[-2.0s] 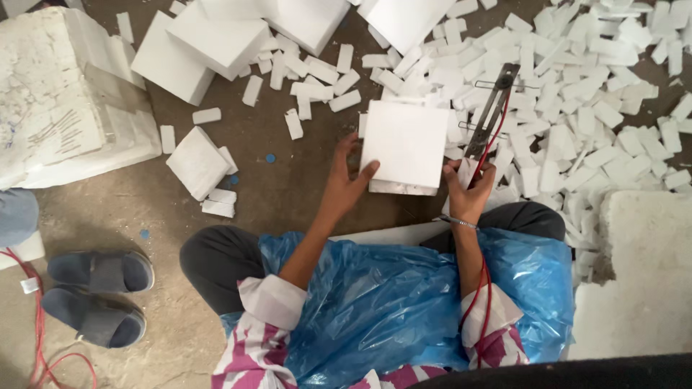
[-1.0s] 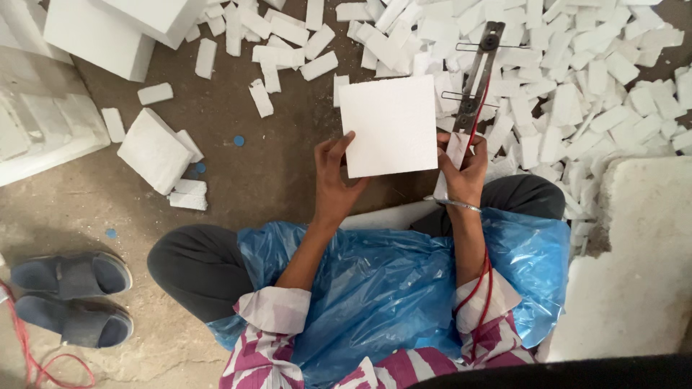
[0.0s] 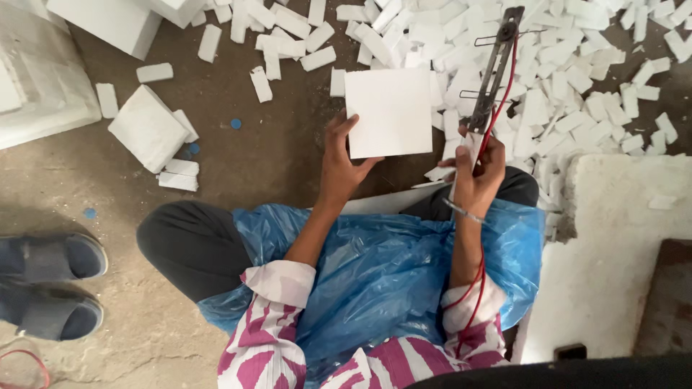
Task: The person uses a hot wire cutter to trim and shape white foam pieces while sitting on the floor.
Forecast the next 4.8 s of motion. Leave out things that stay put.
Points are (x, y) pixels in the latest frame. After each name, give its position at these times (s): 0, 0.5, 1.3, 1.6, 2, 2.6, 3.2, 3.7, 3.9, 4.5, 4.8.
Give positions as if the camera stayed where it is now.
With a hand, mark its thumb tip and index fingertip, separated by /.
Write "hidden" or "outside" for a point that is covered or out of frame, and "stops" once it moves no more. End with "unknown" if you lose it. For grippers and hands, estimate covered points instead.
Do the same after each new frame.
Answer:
hot wire cutter with red cable: (492, 81) (433, 112) (421, 114) (409, 115) (396, 117) (382, 121) (389, 111) (525, 80) (515, 69) (497, 71) (489, 72)
square white foam block: (388, 112) (388, 112) (387, 111) (388, 111) (388, 112) (389, 112) (388, 108) (397, 97) (386, 134) (394, 93) (392, 91)
left hand: (383, 155)/(356, 117) (382, 156)/(357, 115) (380, 153)/(358, 115) (376, 154)/(358, 116) (377, 156)/(358, 116) (378, 158)/(359, 118) (380, 154)/(358, 116) (361, 134)/(329, 101) (343, 120)/(336, 105) (362, 125)/(340, 94) (382, 139)/(353, 96)
right hand: (462, 150)/(473, 139) (424, 177)/(435, 164) (415, 177)/(427, 163) (405, 180)/(414, 166) (391, 182)/(402, 169) (381, 185)/(390, 171) (390, 185)/(400, 169) (487, 127)/(496, 126) (478, 119)/(490, 120) (462, 125)/(475, 123) (450, 118)/(465, 116)

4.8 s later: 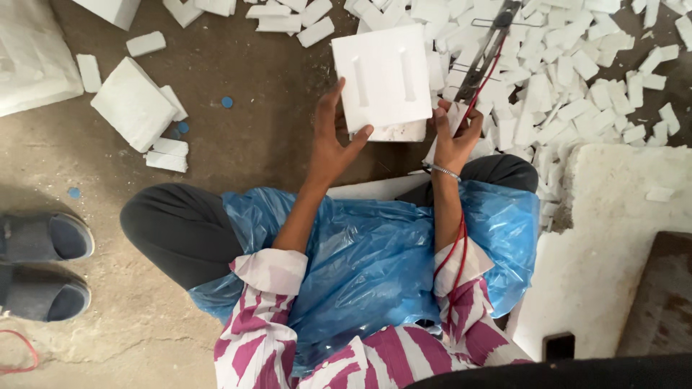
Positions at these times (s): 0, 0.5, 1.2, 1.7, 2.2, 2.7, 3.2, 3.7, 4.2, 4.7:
hot wire cutter with red cable: (482, 63) (474, 59) (489, 59) (429, 94) (423, 100) (427, 100) (416, 102) (397, 102) (379, 102) (372, 102)
square white foam block: (382, 79) (388, 90) stops
left hand: (370, 130)/(341, 83) (377, 144)/(357, 97) (379, 144)/(358, 102) (378, 145)/(359, 103) (380, 146)/(361, 104) (379, 145)/(363, 105) stops
right hand: (440, 110)/(456, 108) (431, 118)/(451, 109) (459, 126)/(470, 119) (428, 157)/(440, 147) (421, 160)/(433, 152) (423, 162)/(436, 153) (410, 163)/(419, 155) (394, 166)/(404, 155) (380, 170)/(391, 157) (376, 170)/(383, 156)

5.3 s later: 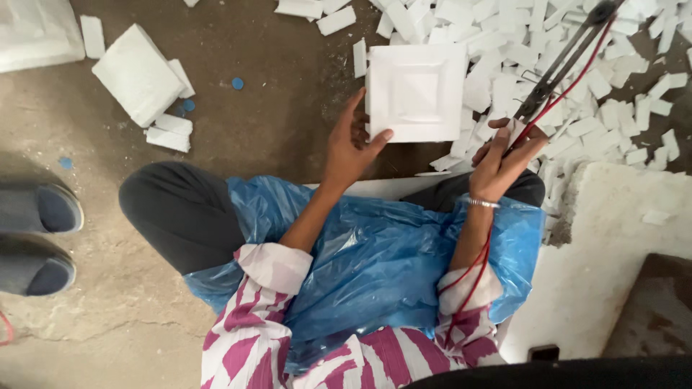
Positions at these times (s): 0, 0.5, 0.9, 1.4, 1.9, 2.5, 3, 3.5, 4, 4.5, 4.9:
hot wire cutter with red cable: (557, 70) (532, 77) (518, 80) (516, 83) (509, 69) (504, 75) (500, 73) (502, 68) (506, 75) (480, 105) (463, 109)
square white foam block: (416, 93) (181, 207) hidden hidden hidden hidden hidden hidden hidden hidden hidden
square white foam block: hidden outside outside outside outside (430, 93) (424, 97) (422, 97) (422, 100) (420, 103) (419, 104)
left hand: (390, 134)/(364, 91) (136, 203)/(133, 174) outside outside outside (397, 152)/(377, 100) (394, 145)/(375, 103) (394, 147)/(373, 97) (397, 148)/(376, 100) stops
right hand: (508, 127)/(521, 122) (490, 133)/(498, 132) (476, 130)/(487, 132) (460, 132)/(483, 134) (448, 123)/(479, 119) (448, 123)/(470, 124) (451, 122)/(470, 121) (451, 123)/(469, 122) (457, 121)/(475, 121) (456, 171)/(467, 168) (445, 175)/(458, 168)

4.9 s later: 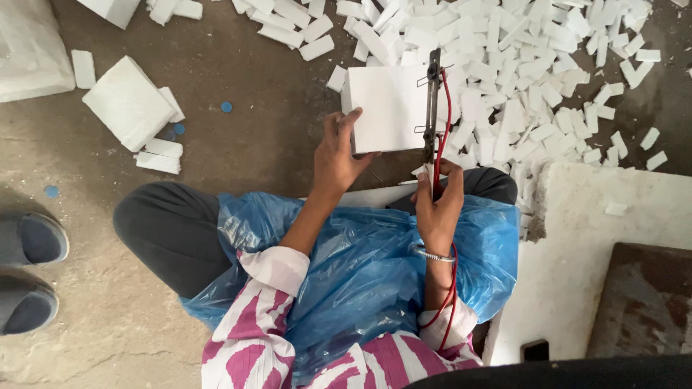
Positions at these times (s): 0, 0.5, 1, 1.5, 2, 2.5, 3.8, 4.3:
hot wire cutter with red cable: (431, 112) (422, 114) (409, 112) (393, 116) (379, 118) (378, 115) (485, 79) (474, 84)
right hand: (422, 173)/(433, 166) (417, 169)/(429, 160) (401, 170)/(411, 165) (388, 174)/(398, 166) (379, 177)/(389, 169) (380, 176)/(386, 168) (457, 127)/(466, 130) (452, 141)/(463, 139)

